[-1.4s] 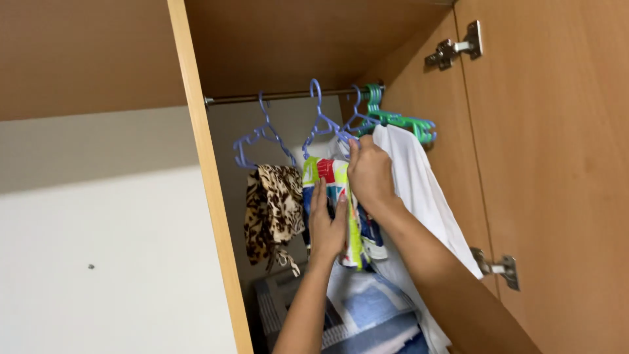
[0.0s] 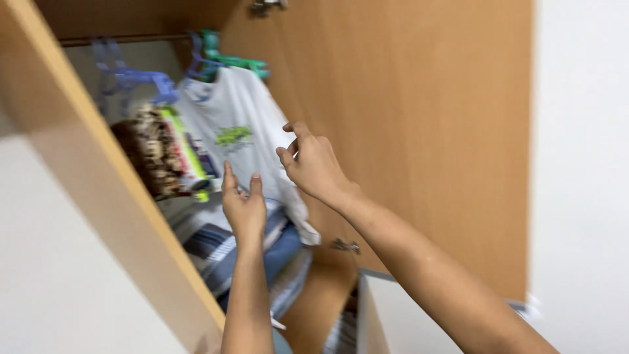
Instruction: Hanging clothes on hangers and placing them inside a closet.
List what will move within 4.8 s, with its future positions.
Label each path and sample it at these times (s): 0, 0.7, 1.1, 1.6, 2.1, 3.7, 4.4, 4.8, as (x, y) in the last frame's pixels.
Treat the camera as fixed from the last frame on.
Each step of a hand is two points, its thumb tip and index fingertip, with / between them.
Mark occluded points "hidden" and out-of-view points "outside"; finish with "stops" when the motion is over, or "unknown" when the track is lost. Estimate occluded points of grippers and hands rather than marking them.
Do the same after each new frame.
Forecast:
left hand: (257, 176)/(226, 162) (619, 305)/(593, 269) outside unknown
right hand: (281, 150)/(287, 128) outside unknown

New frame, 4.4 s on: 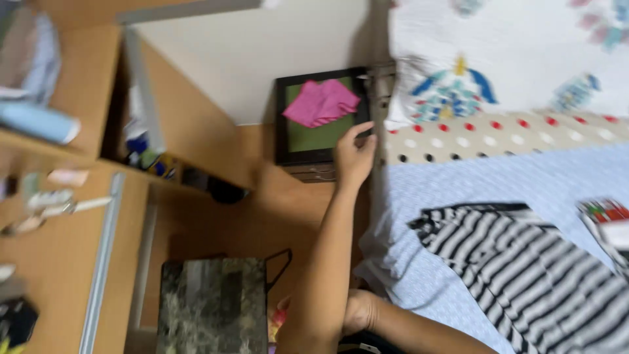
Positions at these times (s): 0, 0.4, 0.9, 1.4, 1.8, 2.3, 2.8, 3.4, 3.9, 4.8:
bunch of green and blue hangers: hidden hidden hidden hidden hidden hidden outside outside outside (334, 79)
left hand: (374, 137)/(372, 124) (323, 139)/(322, 132) (249, 161)/(247, 151) (124, 90)/(121, 81) (26, 72)/(20, 64) outside outside outside outside (321, 79)/(324, 68)

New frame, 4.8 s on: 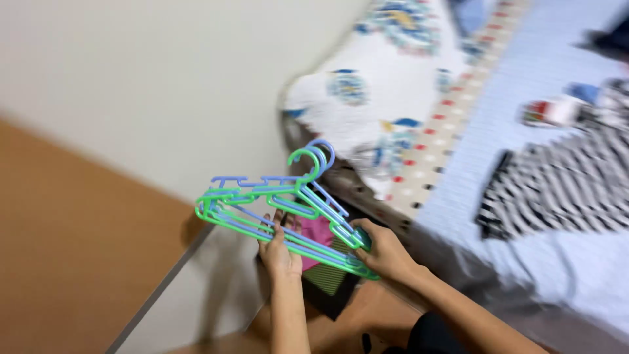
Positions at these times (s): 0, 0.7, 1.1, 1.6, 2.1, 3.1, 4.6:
black and white striped garment: (560, 187) (560, 187) (522, 197) (518, 202) (412, 167) (406, 153) (406, 153)
bunch of green and blue hangers: (287, 214) (602, 202) outside outside stops
green plastic hanger: hidden hidden outside outside outside (628, 217) outside
maroon and pink number 88 jersey: hidden outside outside outside outside (624, 142) (526, 116)
left hand: (277, 226)/(268, 214) (526, 222)/(507, 210) (429, 228)/(410, 219) (418, 214)/(419, 218) (413, 170)/(407, 174) (596, 164)/(593, 161) (557, 86)/(585, 88)
right hand: (354, 253)/(350, 228) (608, 272)/(611, 277) outside outside (610, 245)/(617, 240) (585, 232)/(601, 231) (589, 118)/outside

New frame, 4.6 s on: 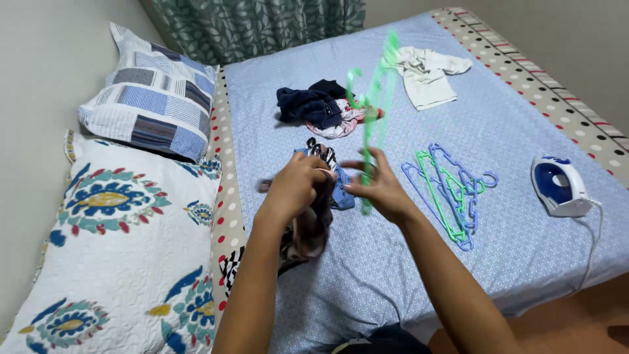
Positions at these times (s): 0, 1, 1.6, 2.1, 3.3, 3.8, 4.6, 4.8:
green plastic hanger: (376, 113) (422, 107) (418, 199) (402, 218) (349, 117) (318, 163) (298, 192) (318, 201)
maroon and pink number 88 jersey: (310, 221) (341, 209) (361, 234) (357, 228) (337, 235) (336, 237) (321, 236) (329, 240)
left hand: (308, 182)/(327, 173) (282, 178)/(274, 152) (324, 225)/(329, 206) (337, 198)/(340, 188) (320, 180)/(323, 176) (282, 170)/(290, 163) (216, 180)/(209, 157) (225, 176)/(219, 152)
right hand: (349, 190)/(359, 153) (415, 169)/(416, 158) (414, 227)/(424, 239) (415, 184)/(417, 175) (399, 174)/(398, 155) (365, 195)/(364, 177) (343, 206)/(326, 195) (346, 205)/(326, 196)

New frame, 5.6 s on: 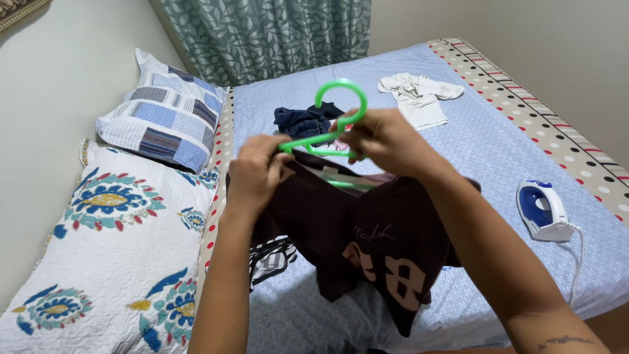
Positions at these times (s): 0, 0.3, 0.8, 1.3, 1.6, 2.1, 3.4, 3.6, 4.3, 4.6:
green plastic hanger: (329, 146) (405, 25) (415, 82) (379, 135) (371, 163) (385, 142) (324, 141) (325, 140) (376, 12) outside
maroon and pink number 88 jersey: (359, 236) (343, 172) (340, 183) (367, 221) (373, 224) (376, 233) (343, 238) (343, 237) (346, 161) (363, 143)
left hand: (292, 157)/(286, 140) (251, 143)/(202, 139) (179, 139)/(179, 129) (270, 133)/(273, 128) (277, 128)/(279, 124) (304, 150)/(311, 141) (287, 157)/(288, 146) (285, 151)/(285, 145) (290, 145)/(294, 117) (270, 203)/(240, 198)
right hand: (344, 138)/(333, 133) (413, 21)/(406, 17) (440, 72)/(432, 68) (395, 135)/(388, 125) (391, 161)/(378, 150) (404, 142)/(393, 135) (413, 157)/(416, 152) (404, 148)/(403, 138) (401, 26)/(406, 23) outside

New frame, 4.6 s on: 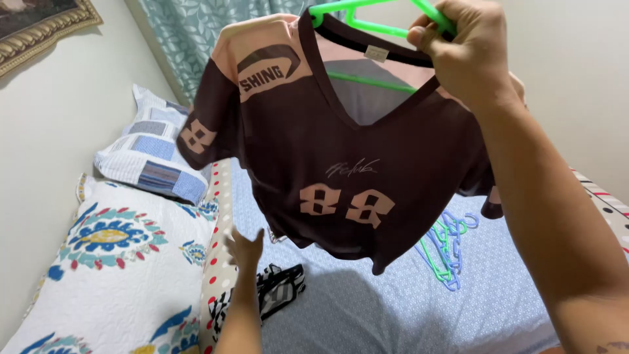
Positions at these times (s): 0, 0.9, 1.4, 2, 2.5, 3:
green plastic hanger: (378, 15) (407, 34) (428, 47) (338, 75) (208, 210) outside
maroon and pink number 88 jersey: (349, 162) (356, 192) (346, 192) (352, 211) (315, 262) outside
right hand: (413, 31)/(416, 34) (416, 52)/(417, 57) (441, 65)/(438, 67) (358, 86)/(358, 85) (251, 196)/(235, 173) (178, 269)/(152, 280)

